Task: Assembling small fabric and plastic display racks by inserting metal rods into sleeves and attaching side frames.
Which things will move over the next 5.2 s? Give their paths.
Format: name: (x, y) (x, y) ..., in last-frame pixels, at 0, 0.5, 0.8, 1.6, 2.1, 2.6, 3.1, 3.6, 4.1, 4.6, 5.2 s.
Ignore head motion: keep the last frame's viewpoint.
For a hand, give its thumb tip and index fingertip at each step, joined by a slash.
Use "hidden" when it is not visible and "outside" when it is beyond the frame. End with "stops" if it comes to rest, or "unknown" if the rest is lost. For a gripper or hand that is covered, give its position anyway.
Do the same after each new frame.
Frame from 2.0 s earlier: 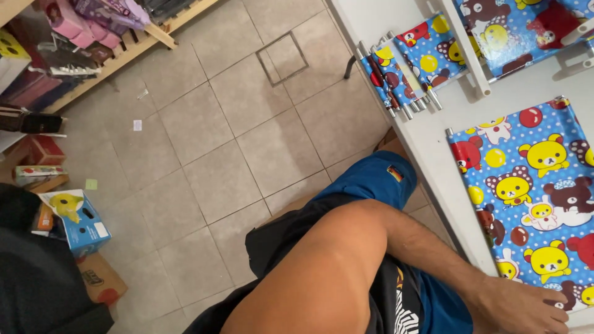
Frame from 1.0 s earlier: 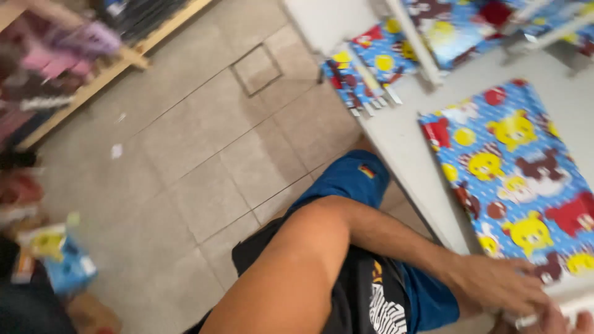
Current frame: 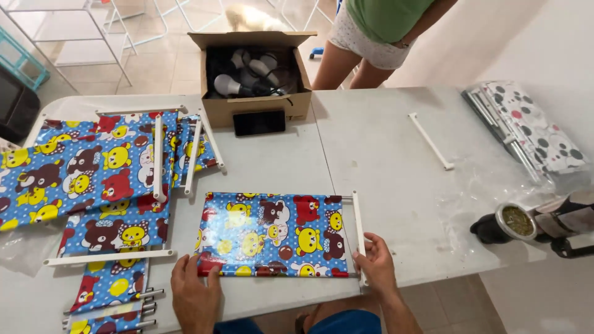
white plastic side frame: (359, 237) (360, 238) (360, 239) (359, 238) (358, 238) (359, 240) (358, 240) (357, 242) (362, 237) (362, 220) (363, 217)
left hand: (216, 270)/(194, 256) (216, 270)/(197, 253) (215, 270)/(202, 252) (216, 268)/(206, 254) (288, 272)/(292, 263) (357, 291)/(351, 274) (349, 277)/(352, 272) (355, 285)/(356, 276) (358, 283)/(363, 269) (357, 264)/(363, 263) (357, 264)/(362, 264)
right hand: (355, 253)/(363, 237) (355, 254)/(363, 237) (355, 255)/(363, 237) (354, 254)/(362, 237) (354, 254)/(362, 237) (354, 254)/(362, 237) (354, 255)/(362, 238) (354, 257)/(361, 238) (361, 248)/(367, 232) (366, 233)/(366, 220) (364, 236)/(367, 219)

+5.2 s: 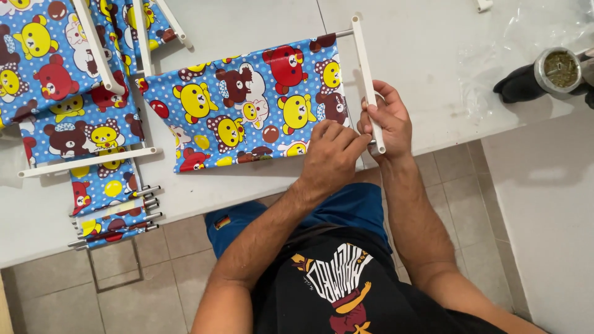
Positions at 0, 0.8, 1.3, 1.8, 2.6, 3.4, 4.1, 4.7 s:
blue bear-print fabric panel with rods: (252, 105) (262, 103) (263, 121) (286, 104) (306, 42) (301, 41) (328, 73) (299, 111)
white plastic side frame: (368, 83) (371, 86) (374, 103) (400, 103) (293, 121) (291, 120) (242, 163) (210, 116)
white plastic side frame: (483, 5) (483, 5) (483, 5) (483, 5) (483, 5) (483, 5) (483, 5) outside
left hand: (361, 140)/(367, 139) (382, 153)/(362, 148) (369, 156)/(359, 155) (340, 177)/(337, 158) (248, 114)/(247, 115) (245, 123)/(245, 120) (236, 68)/(240, 59) (287, 145)/(289, 129)
right hand: (370, 107)/(374, 85) (367, 113)/(375, 86) (368, 120)/(373, 89) (385, 123)/(387, 94) (346, 80)/(351, 58) (339, 91)/(341, 88) (334, 142)/(332, 136) (464, 6)/outside

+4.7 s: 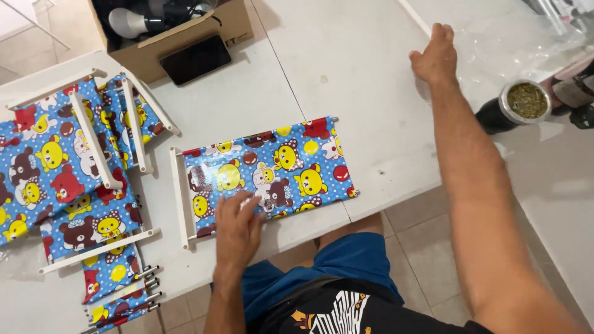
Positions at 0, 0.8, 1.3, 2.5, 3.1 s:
blue bear-print fabric panel with rods: (267, 176) (267, 172) (260, 180) (256, 183) (254, 184)
white plastic side frame: (181, 199) (162, 209) stops
white plastic side frame: (415, 16) (379, 119) (356, 143) (357, 173) (351, 175)
left hand: (260, 211)/(259, 195) (294, 131)/(294, 123) (293, 124)/(289, 126) (292, 128)/(293, 126) (290, 129)/(290, 130)
right hand: (413, 51)/(434, 29) (390, 143)/(377, 133) (365, 139)/(354, 121) (350, 145)/(348, 113) (343, 145)/(344, 113)

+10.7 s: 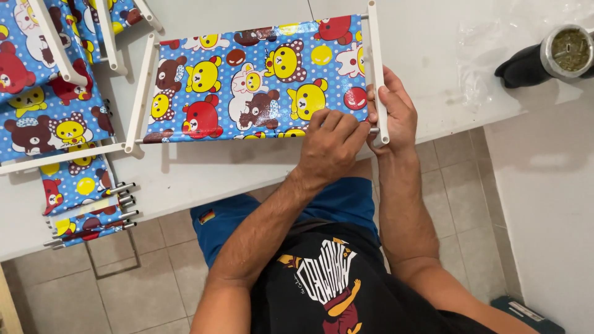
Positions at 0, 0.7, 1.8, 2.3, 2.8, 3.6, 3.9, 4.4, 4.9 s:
blue bear-print fabric panel with rods: (260, 83) (267, 84) (267, 91) (273, 82) (297, 101) (288, 94) (288, 100) (271, 103) (266, 104)
white plastic side frame: (141, 93) (148, 94) (152, 106) (163, 87) (185, 122) (150, 122) (149, 123) (139, 133) (123, 127)
white plastic side frame: (379, 72) (382, 75) (379, 80) (384, 82) (401, 79) (404, 63) (406, 69) (394, 74) (394, 76)
left hand: (366, 128)/(365, 131) (369, 133)/(365, 135) (374, 133)/(365, 139) (373, 136)/(365, 137) (181, 112)/(145, 103) (156, 144)/(166, 124) (155, 146)/(169, 125) (147, 155)/(153, 132) (133, 153)/(142, 130)
right hand: (379, 91)/(379, 69) (384, 90)/(383, 70) (382, 90)/(377, 73) (382, 94)/(382, 76) (401, 100)/(401, 79) (407, 80)/(408, 50) (406, 88)/(410, 53) (395, 87)/(395, 54) (397, 89)/(395, 61)

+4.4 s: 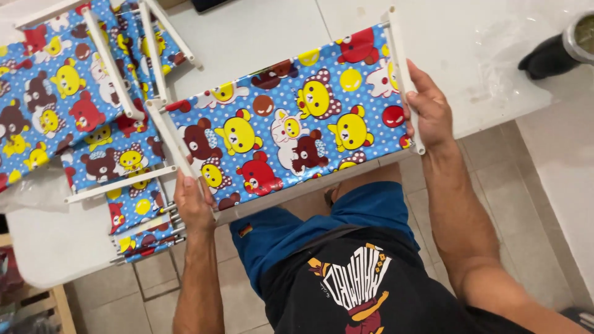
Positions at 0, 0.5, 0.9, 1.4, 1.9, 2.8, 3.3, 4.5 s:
blue bear-print fabric panel with rods: (292, 121) (289, 122) (288, 111) (291, 141) (302, 143) (314, 69) (282, 16) (270, 17)
white plastic side frame: (181, 158) (169, 154) (168, 158) (147, 187) (176, 192) (219, 189) (293, 113) (288, 97)
white plastic side frame: (406, 82) (406, 83) (406, 75) (446, 86) (430, 97) outside hidden outside
left hand: (188, 177)/(192, 156) (177, 175)/(183, 155) (149, 155)/(134, 126) (56, 160)/(127, 146) (126, 149)/(155, 169) (139, 182)/(162, 187) (238, 112)/(242, 105) (242, 105)/(245, 101)
right hand: (408, 94)/(404, 63) (410, 95)/(406, 70) (416, 74)/(416, 41) (503, 2)/(463, 35) (469, 37)/(467, 56) (463, 94)/(441, 79) (344, 42)/(345, 46) (316, 58)/(320, 54)

